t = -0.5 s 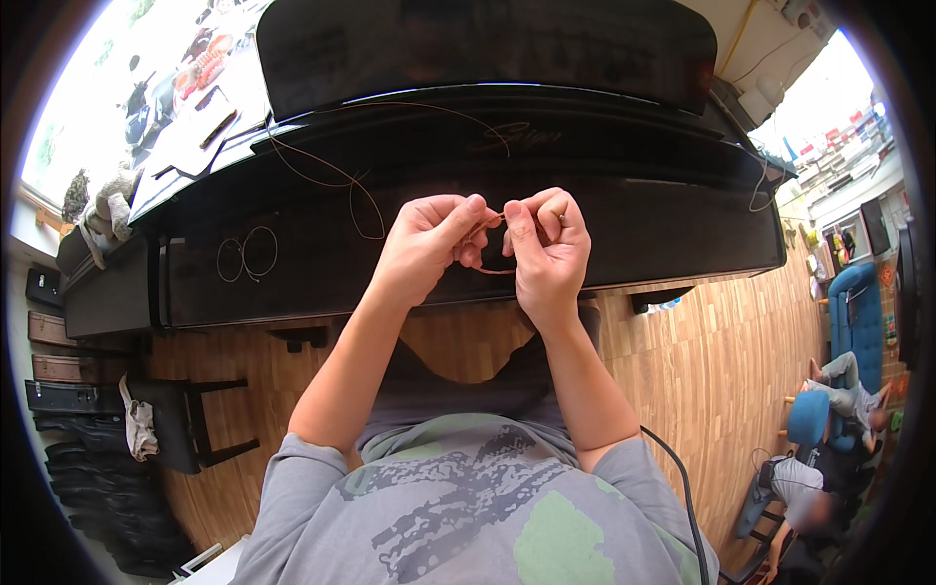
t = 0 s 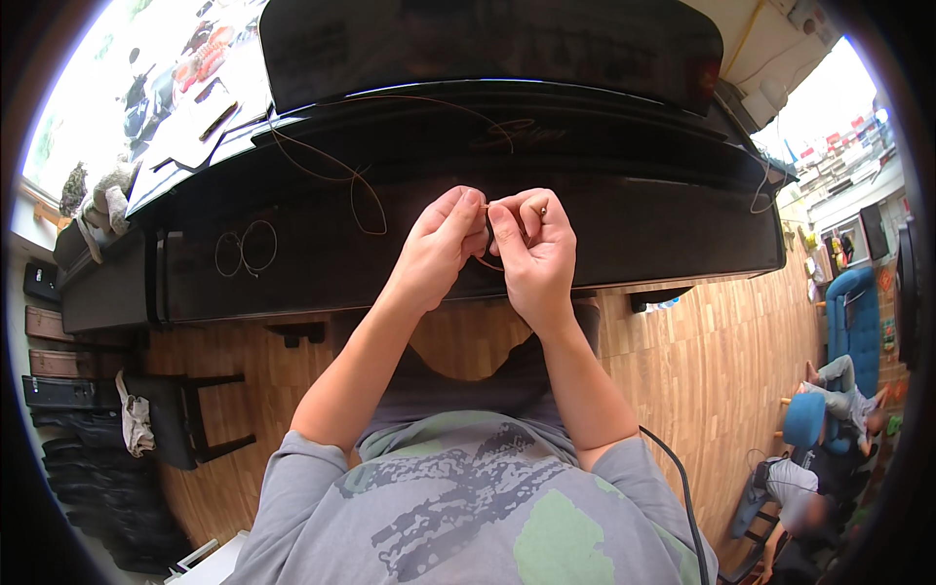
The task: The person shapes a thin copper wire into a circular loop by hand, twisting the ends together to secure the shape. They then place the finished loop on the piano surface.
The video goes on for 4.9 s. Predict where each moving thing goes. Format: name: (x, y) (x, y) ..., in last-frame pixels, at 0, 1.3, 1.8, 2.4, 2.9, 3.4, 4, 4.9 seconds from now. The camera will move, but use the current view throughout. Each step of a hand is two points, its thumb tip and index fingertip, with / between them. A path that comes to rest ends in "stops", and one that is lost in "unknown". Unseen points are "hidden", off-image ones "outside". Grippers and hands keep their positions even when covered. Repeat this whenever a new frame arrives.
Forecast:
copper wire loop: (505, 237) (484, 234) (500, 243) (490, 231) (490, 237) (483, 240) (496, 240) (500, 267)
left hand: (472, 191)/(486, 211) (483, 213)/(479, 213) (485, 219)/(492, 222) (461, 220)/(486, 238) (451, 212)/(471, 225) (476, 218)/(471, 209) (441, 197)/(447, 201) (481, 242)/(491, 256)
right hand: (498, 208)/(523, 232) (503, 218)/(492, 202) (503, 219)/(502, 210) (521, 206)/(509, 213) (524, 211)/(513, 226) (517, 215)/(503, 230) (555, 198)/(537, 206) (548, 200)/(533, 209)

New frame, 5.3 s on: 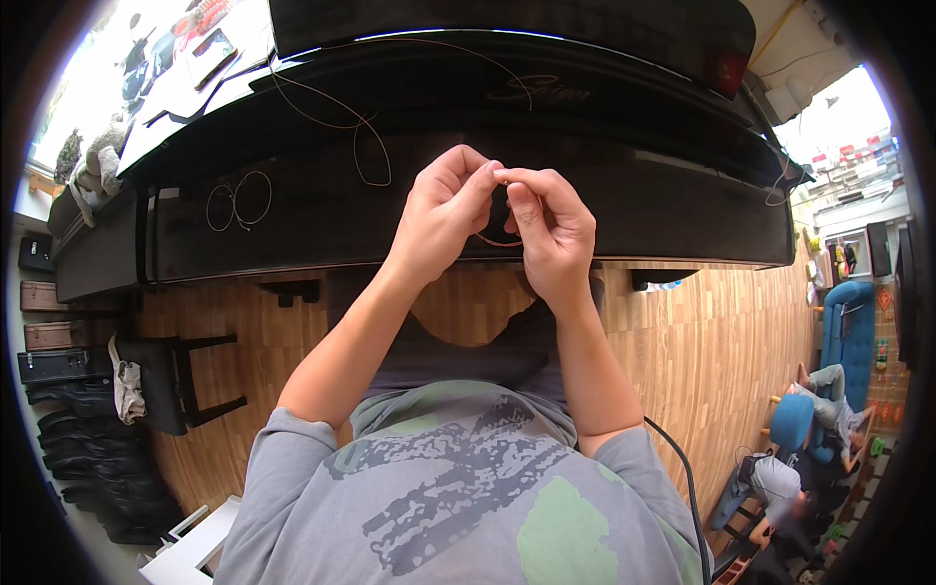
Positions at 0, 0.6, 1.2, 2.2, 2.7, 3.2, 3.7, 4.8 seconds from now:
copper wire loop: (502, 214) (506, 208) (499, 198) (491, 197) (494, 205) (490, 204) (416, 233) (306, 181)
left hand: (495, 165)/(497, 185) (492, 178)/(495, 193) (471, 164)/(472, 194) (480, 170)/(478, 168) (465, 180)/(474, 200) (466, 175)/(484, 200) (383, 213)/(401, 224) (303, 232)/(299, 223)
right hand: (514, 189)/(505, 175) (521, 184)/(518, 171) (529, 160)/(532, 194) (523, 178)/(517, 206) (515, 181)/(513, 203) (510, 184)/(498, 181) (443, 211)/(438, 212) (358, 183)/(355, 172)

